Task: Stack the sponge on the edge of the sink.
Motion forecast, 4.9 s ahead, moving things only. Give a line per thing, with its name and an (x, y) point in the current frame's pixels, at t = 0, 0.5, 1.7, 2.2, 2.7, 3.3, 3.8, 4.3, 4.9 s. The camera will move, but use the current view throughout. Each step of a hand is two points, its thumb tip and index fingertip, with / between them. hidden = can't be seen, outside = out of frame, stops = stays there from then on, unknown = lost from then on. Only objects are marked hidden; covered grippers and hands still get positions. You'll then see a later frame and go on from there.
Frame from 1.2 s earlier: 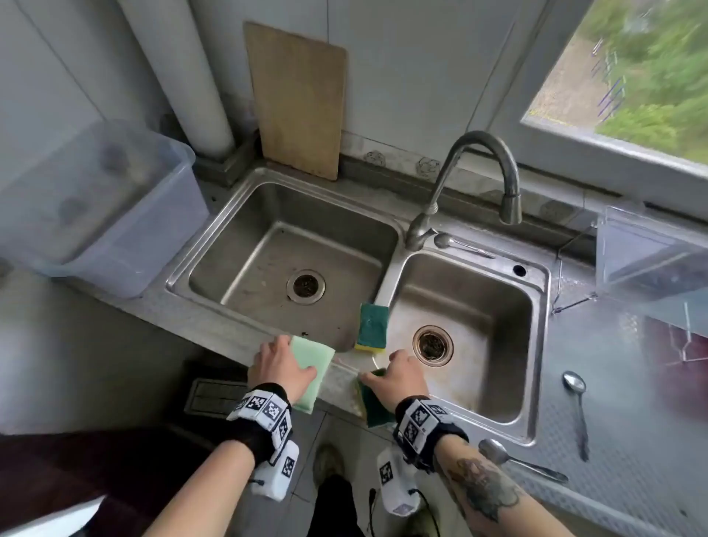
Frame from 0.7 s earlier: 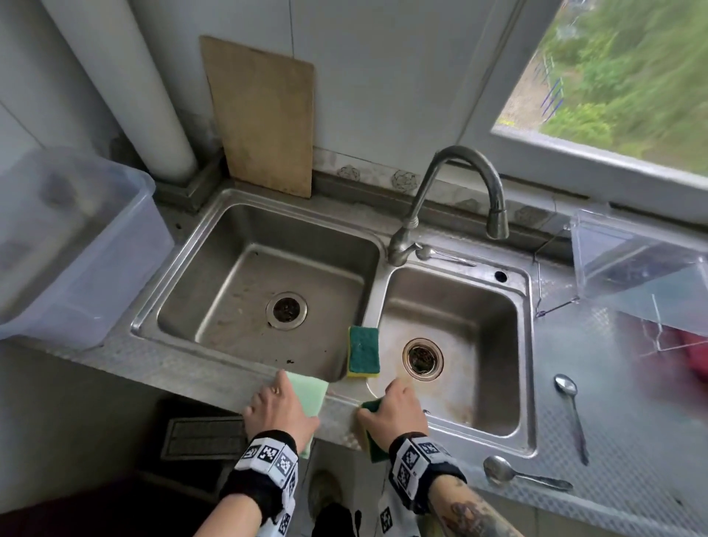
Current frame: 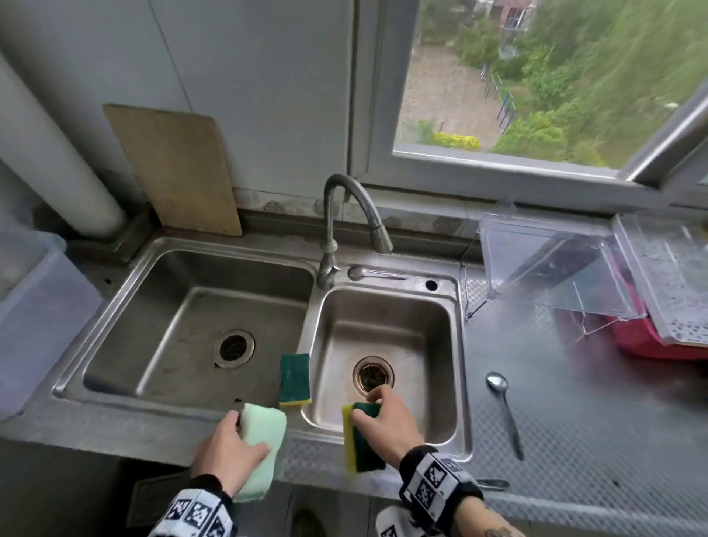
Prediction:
light green sponge: (261, 445) (474, 315) (501, 235) (505, 260) (508, 253) stops
yellow and green sponge: (362, 437) (526, 332) (518, 240) (501, 237) (508, 233) stops
yellow and green sponge: (294, 380) (294, 380) (294, 380) (294, 380) (294, 380) (297, 372) (379, 333) (522, 233) (515, 215)
left hand: (270, 451)/(251, 434) (480, 313)/(448, 285) (501, 259)/(506, 235) (500, 257)/(487, 240) (457, 276)/(451, 267) (323, 383)/(282, 363) (397, 350)/(369, 330) (487, 321)/(463, 294) (468, 307)/(448, 288)
right hand: (352, 411)/(365, 401) (527, 303)/(533, 298) (519, 215)/(534, 216) (504, 207)/(517, 208) (529, 203)/(534, 206) (502, 247)/(507, 241) (442, 311)/(447, 308) (528, 234)/(528, 233) (520, 209)/(525, 216)

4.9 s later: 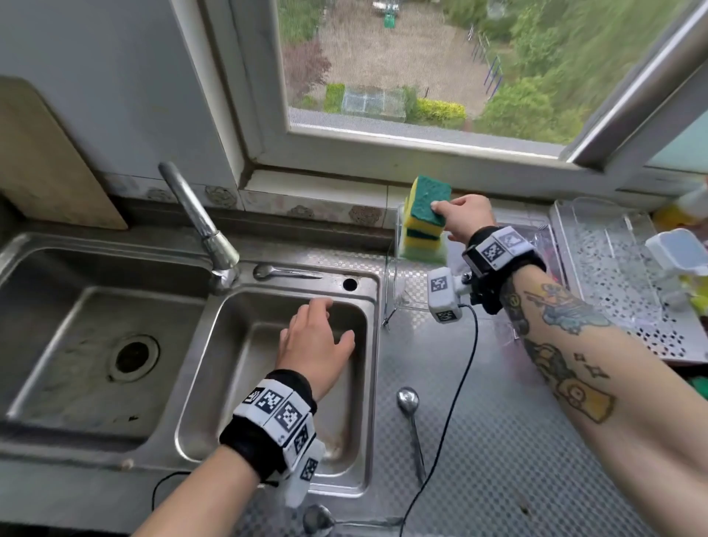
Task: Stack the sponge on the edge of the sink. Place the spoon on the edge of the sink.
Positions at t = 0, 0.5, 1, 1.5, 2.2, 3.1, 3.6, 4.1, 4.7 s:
metal spoon: (414, 430) (414, 430) (414, 430) (414, 420) (351, 493) (343, 513) (295, 300) (285, 269) (297, 275)
metal spoon: (348, 523) (348, 523) (348, 523) (365, 522) (327, 514) (342, 513) (294, 300) (282, 268) (296, 275)
left hand: (349, 328)/(331, 303) (345, 343)/(330, 318) (349, 452)/(348, 429) (342, 513)/(348, 496) (326, 531)/(321, 478) (319, 521)/(319, 499) (246, 401)/(246, 384) (204, 383)/(207, 370) (197, 380)/(200, 369)
right hand: (428, 201)/(436, 208) (441, 198)/(455, 206) (405, 388)/(416, 388) (411, 436)/(420, 438) (363, 500)/(369, 498) (347, 514)/(354, 511) (299, 304)/(301, 304) (288, 269)/(294, 266) (302, 285)/(310, 280)

